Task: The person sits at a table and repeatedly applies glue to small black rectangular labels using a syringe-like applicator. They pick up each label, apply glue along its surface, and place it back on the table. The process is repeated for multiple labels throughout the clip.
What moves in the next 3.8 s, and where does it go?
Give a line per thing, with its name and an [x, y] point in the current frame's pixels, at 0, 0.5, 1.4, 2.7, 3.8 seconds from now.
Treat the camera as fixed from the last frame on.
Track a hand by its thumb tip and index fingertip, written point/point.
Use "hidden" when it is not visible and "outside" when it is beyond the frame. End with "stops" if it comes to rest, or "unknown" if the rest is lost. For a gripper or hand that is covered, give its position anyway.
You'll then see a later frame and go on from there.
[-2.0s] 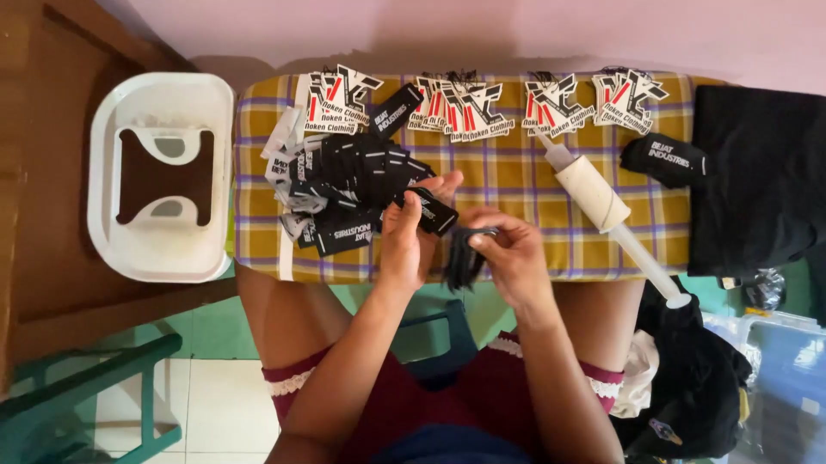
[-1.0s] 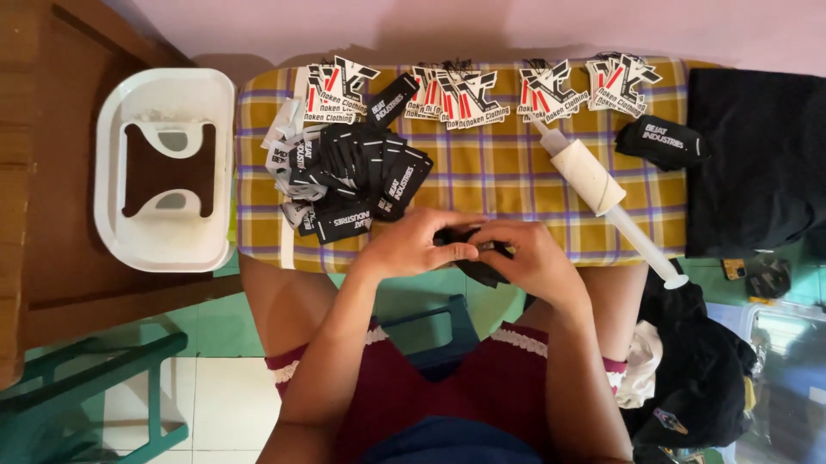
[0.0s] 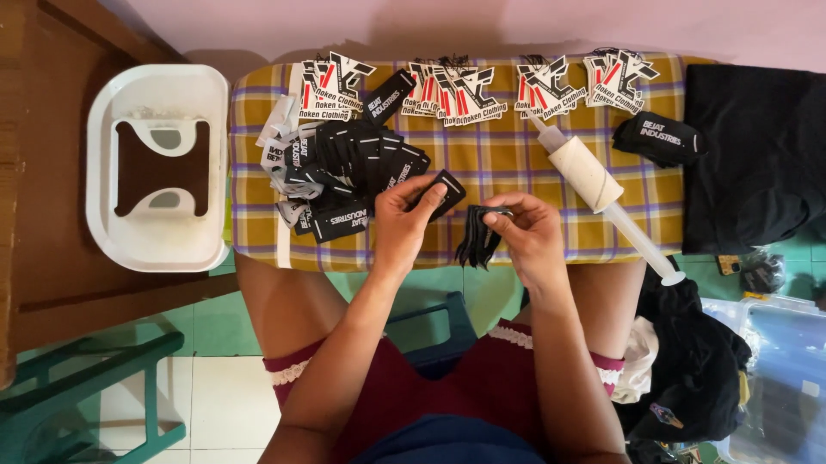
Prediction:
black label: [441, 195] [442, 214] [439, 199] [458, 207] hidden
left hand: [446, 184]/[447, 178] [460, 221]/[454, 192] [457, 200]/[451, 193] [468, 209]/[479, 215] [479, 221]/[482, 163]
right hand: [482, 215]/[488, 203] [473, 235]/[476, 219] [479, 215]/[489, 192] [485, 215]/[502, 189] [473, 212]/[484, 193]

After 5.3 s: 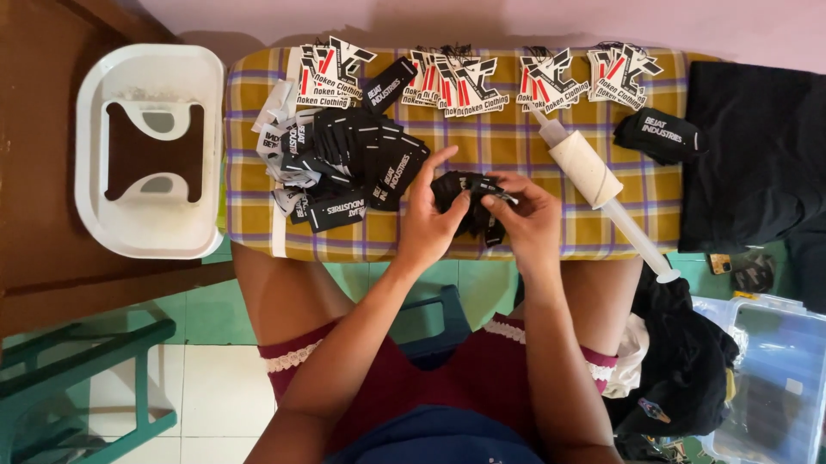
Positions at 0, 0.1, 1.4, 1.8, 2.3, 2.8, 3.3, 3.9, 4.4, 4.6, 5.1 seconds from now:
stack of black labels: [472, 202] [470, 202] [474, 201] [459, 200] [440, 192] [438, 194] [472, 200] [473, 201] [480, 186] [484, 186] [487, 196]
left hand: [464, 194]/[454, 141] [465, 196]/[456, 144] [481, 200]/[438, 135] [483, 178]/[489, 168] [427, 158]/[440, 151] [421, 155]/[439, 158] [487, 209]/[469, 149] [460, 220]/[465, 156] [462, 185]/[487, 172] [461, 188]/[477, 182] [475, 199]/[480, 190]
right hand: [480, 198]/[495, 195] [479, 198]/[495, 192] [464, 223]/[466, 221] [442, 219]/[453, 200] [456, 233]/[481, 200] [446, 234]/[447, 219] [484, 205]/[521, 139] [466, 219]/[470, 175] [490, 186]/[485, 166] [479, 192]/[479, 171] [505, 195]/[506, 188]

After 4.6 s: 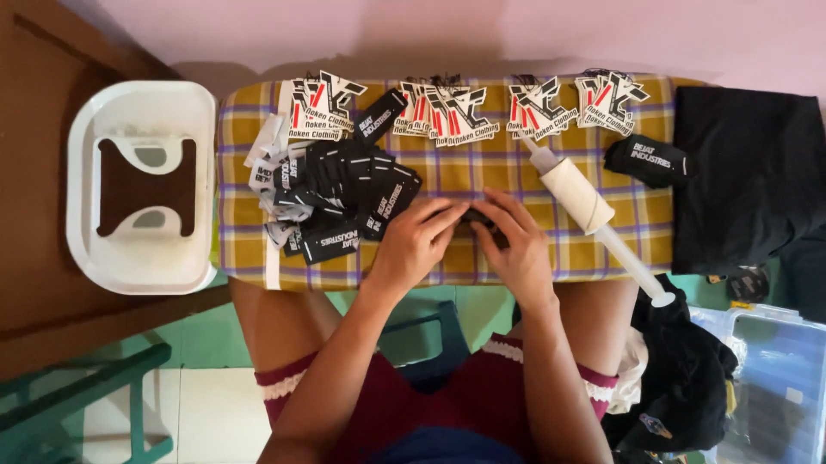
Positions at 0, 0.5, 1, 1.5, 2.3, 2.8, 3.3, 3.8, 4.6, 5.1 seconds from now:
stack of black labels: [478, 217] [481, 226] [480, 228] [479, 227] [596, 203] [623, 207] stops
black label: hidden hidden hidden hidden hidden hidden hidden hidden [389, 201] [478, 243]
left hand: [455, 217]/[470, 211] [469, 229]/[474, 221] [469, 224]/[470, 207] [467, 225]/[460, 208] [494, 246]/[493, 234] [491, 240]/[493, 237] [400, 205]/[382, 196] [377, 204]/[376, 200] [368, 197]/[379, 199] [461, 238]/[465, 232]
right hand: [473, 221]/[473, 201] [499, 224]/[499, 217] [496, 228]/[500, 210] [507, 225]/[511, 195] [631, 201]/[645, 195] [635, 203]/[616, 186] [623, 230]/[635, 221] [588, 249]/[610, 237] [592, 256]/[600, 245] [569, 267]/[557, 266]

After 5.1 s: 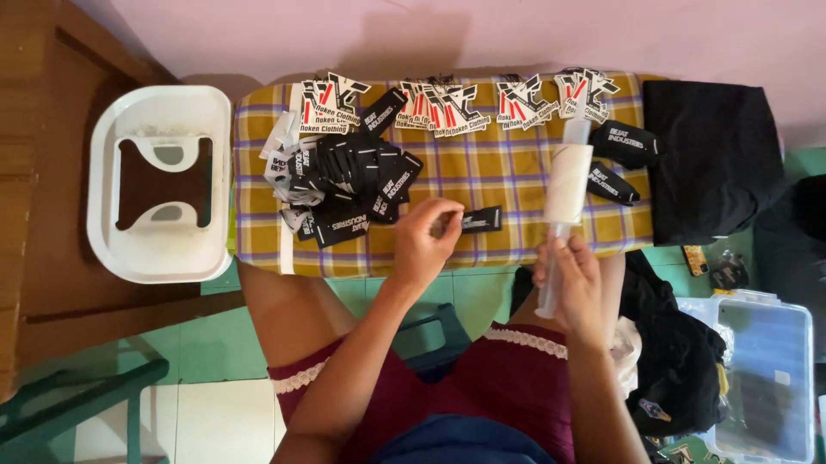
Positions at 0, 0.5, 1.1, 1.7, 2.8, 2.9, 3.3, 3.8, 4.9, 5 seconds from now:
syringe with cardboard roll: [568, 187] [478, 213] [486, 217] [539, 213] [515, 213] [498, 216] [537, 213] [527, 215] [509, 216] [508, 215]
black label: [478, 220] [449, 225] [454, 226] [469, 217] [487, 222] [477, 222] [489, 220] [488, 220] [478, 207] [478, 207]
left hand: [462, 217]/[466, 211] [451, 223]/[444, 216] [446, 230]/[449, 226] [460, 231]/[466, 220] [482, 237]/[482, 176] [481, 237]/[470, 171] [487, 243]/[471, 172] [485, 245]/[481, 178] [475, 224]/[481, 209] [476, 225]/[480, 208]
right hand: [561, 239]/[551, 240] [486, 264]/[475, 257] [501, 272]/[493, 265] [541, 267]/[533, 262] [518, 271]/[506, 258] [507, 273]/[495, 265] [531, 271]/[523, 257] [536, 272]/[526, 257] [517, 275]/[511, 257] [518, 275]/[511, 258]

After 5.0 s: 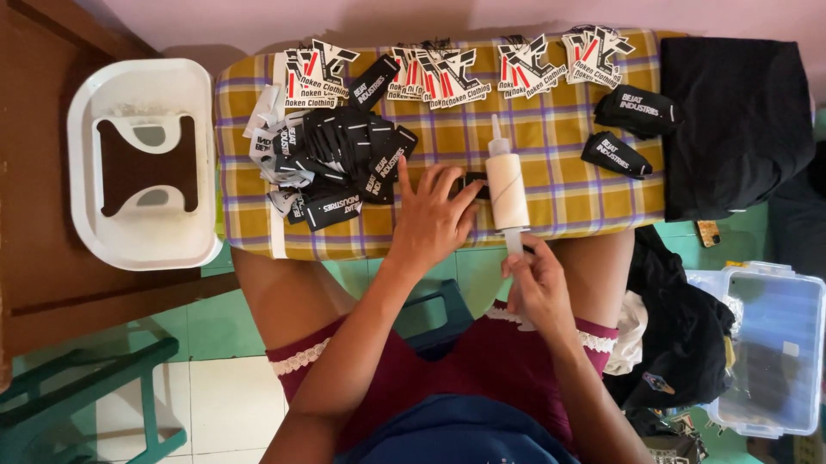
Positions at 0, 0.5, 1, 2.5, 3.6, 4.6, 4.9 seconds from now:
syringe with cardboard roll: [508, 192] [509, 190] [556, 187] [583, 194] [559, 197] [549, 191] [547, 189]
black label: [475, 186] [477, 199] [485, 198] [485, 199] [500, 124] stops
left hand: [473, 205]/[478, 186] [471, 204]/[472, 198] [482, 212]/[470, 216] [500, 226]/[484, 201] [548, 187]/[520, 126] [476, 212]/[459, 184] [472, 201]/[461, 187]
right hand: [518, 256]/[511, 238] [518, 255]/[511, 235] [551, 252]/[550, 236] [559, 253]/[566, 234] [540, 254]/[550, 232] [529, 246]/[537, 230] [529, 245]/[534, 227]

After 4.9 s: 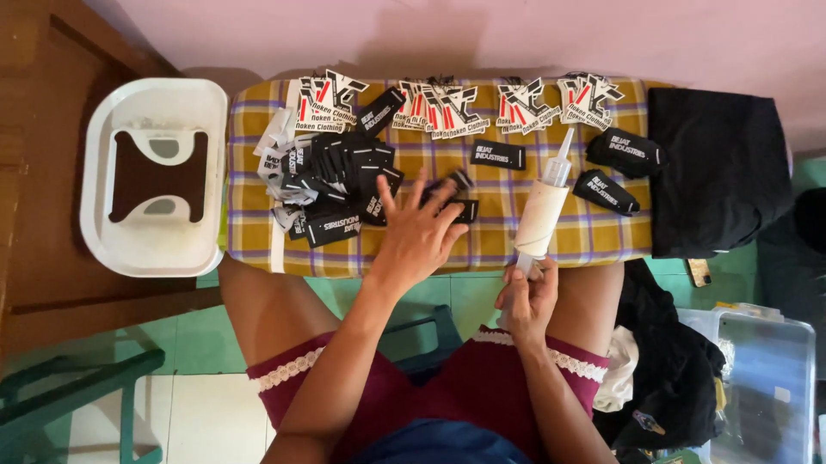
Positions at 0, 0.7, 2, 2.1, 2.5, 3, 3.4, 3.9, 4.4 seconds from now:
syringe with cardboard roll: [541, 219] [537, 220] [547, 239] [542, 243] [528, 244] [487, 245] [593, 234] [577, 235] [570, 232]
black label: [462, 211] [483, 221] [478, 243] [479, 241] [479, 238] [460, 241] [482, 233] [502, 227] [518, 187]
black label: [448, 187] [411, 175] stops
left hand: [468, 226]/[459, 212] [490, 272]/[479, 247] [462, 241]/[463, 232] [464, 240]/[463, 238] [465, 240]/[463, 237] [452, 238]/[461, 233] [456, 248]/[475, 247] [495, 223]/[519, 227] [519, 168]/[519, 167]
right hand: [523, 271]/[527, 255] [519, 272]/[529, 252] [533, 301]/[535, 283] [525, 305]/[528, 284] [519, 303]/[521, 283] [480, 313]/[489, 282] [548, 291]/[571, 270] [540, 293]/[563, 267] [541, 291]/[561, 265]

